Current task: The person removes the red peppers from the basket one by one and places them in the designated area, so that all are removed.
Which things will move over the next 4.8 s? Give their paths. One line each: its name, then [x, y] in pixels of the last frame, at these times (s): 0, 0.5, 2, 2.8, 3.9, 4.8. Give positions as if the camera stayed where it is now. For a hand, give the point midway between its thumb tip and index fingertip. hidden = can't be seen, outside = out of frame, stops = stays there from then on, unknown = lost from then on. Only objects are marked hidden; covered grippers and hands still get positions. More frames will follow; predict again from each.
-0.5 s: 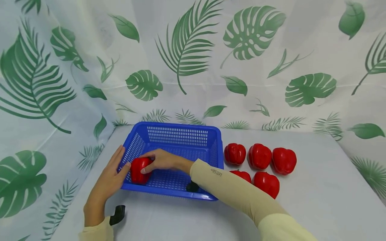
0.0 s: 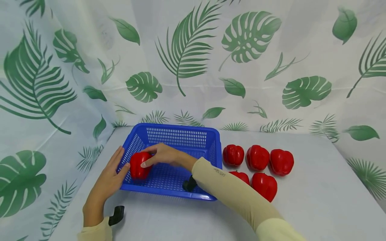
red bell pepper: [140, 166] [141, 160] [169, 143] [195, 141] [240, 143] [279, 160]
right hand: [148, 160] [150, 154] [180, 137] [205, 135] [253, 139] [294, 156]

